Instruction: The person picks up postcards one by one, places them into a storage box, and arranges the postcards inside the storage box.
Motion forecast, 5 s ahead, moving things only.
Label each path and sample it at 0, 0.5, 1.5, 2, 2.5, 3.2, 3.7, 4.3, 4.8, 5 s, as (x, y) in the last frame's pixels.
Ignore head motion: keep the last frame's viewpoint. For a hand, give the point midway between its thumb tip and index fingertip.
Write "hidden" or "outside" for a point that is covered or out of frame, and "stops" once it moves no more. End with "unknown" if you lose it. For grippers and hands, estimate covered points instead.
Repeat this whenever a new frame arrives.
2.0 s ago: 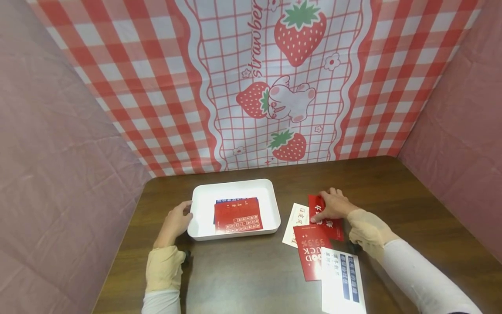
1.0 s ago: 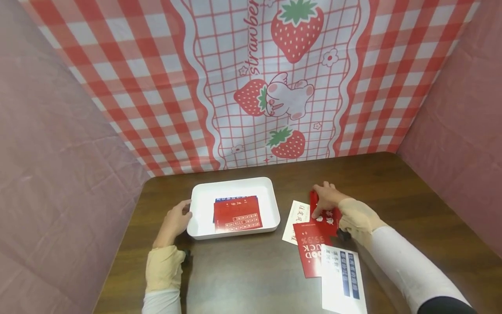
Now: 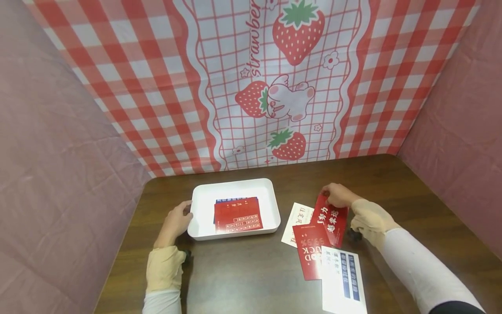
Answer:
red postcard with white Chinese characters: (328, 217) (327, 213) (331, 203) (330, 200) (325, 192) (316, 187) (310, 186) (305, 182) (299, 181) (296, 181)
right hand: (327, 199) (329, 189) (335, 177) (337, 174) (339, 170) (335, 171) (330, 170) (328, 168) (322, 167) (319, 168)

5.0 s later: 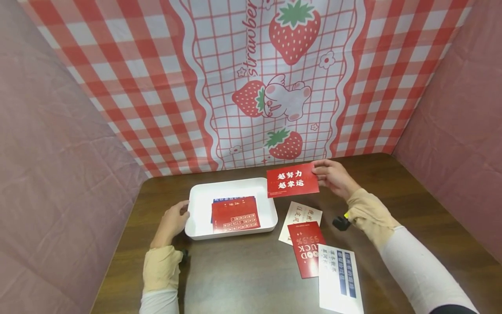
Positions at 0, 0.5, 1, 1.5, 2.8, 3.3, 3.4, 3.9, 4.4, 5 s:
red postcard with white Chinese characters: (293, 180) (284, 182) (278, 180) (270, 183) (240, 207) (238, 211) stops
right hand: (315, 167) (306, 169) (300, 167) (292, 170) (263, 187) (269, 186) (270, 186) (274, 185) (279, 187) (285, 189)

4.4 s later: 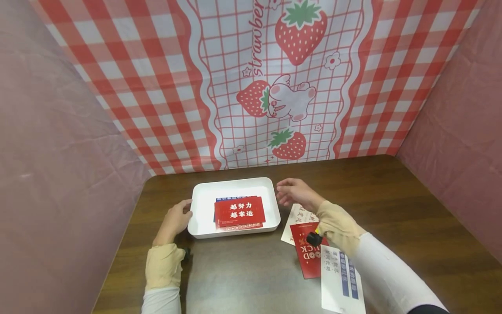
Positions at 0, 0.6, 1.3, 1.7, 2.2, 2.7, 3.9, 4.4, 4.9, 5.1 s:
right hand: (282, 187) (288, 189) (295, 197) (299, 205) (299, 215) (299, 221) (305, 235) stops

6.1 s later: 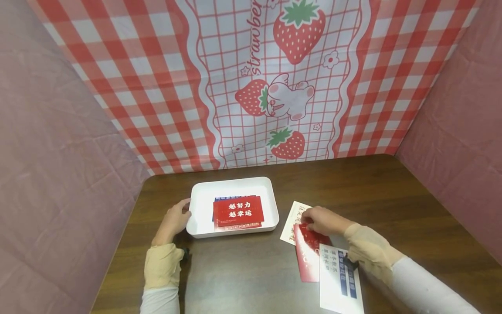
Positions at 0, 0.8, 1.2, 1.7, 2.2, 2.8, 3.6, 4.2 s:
red GOOD LUCK postcard: (314, 251) (296, 244) (296, 239) (296, 233) (297, 229) (297, 226) (286, 215) (278, 206)
right hand: (308, 227) (306, 218) (309, 214) (310, 209) (310, 205) (310, 202) (305, 196) (299, 191)

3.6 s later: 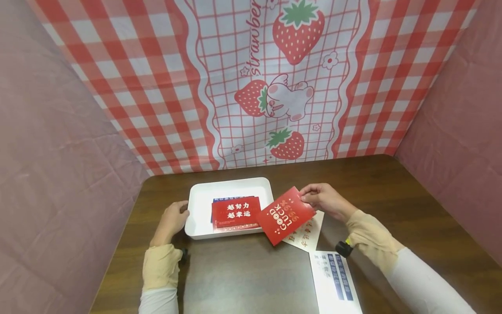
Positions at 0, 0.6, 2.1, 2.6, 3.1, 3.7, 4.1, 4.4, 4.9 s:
red GOOD LUCK postcard: (285, 215) (278, 206) (250, 201) (240, 209) stops
right hand: (304, 197) (299, 191) (273, 193) (265, 200) (265, 202) (267, 203) (268, 203) (269, 202) (274, 197)

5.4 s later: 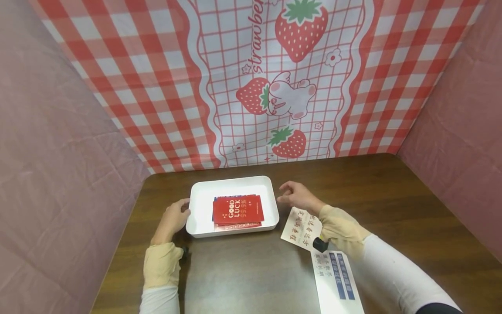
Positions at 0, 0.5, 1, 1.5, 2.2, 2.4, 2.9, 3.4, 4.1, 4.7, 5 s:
right hand: (283, 194) (294, 199) (301, 209) (306, 214) (306, 215) (306, 215) (308, 217) (310, 214) (310, 214) (314, 209) (315, 207)

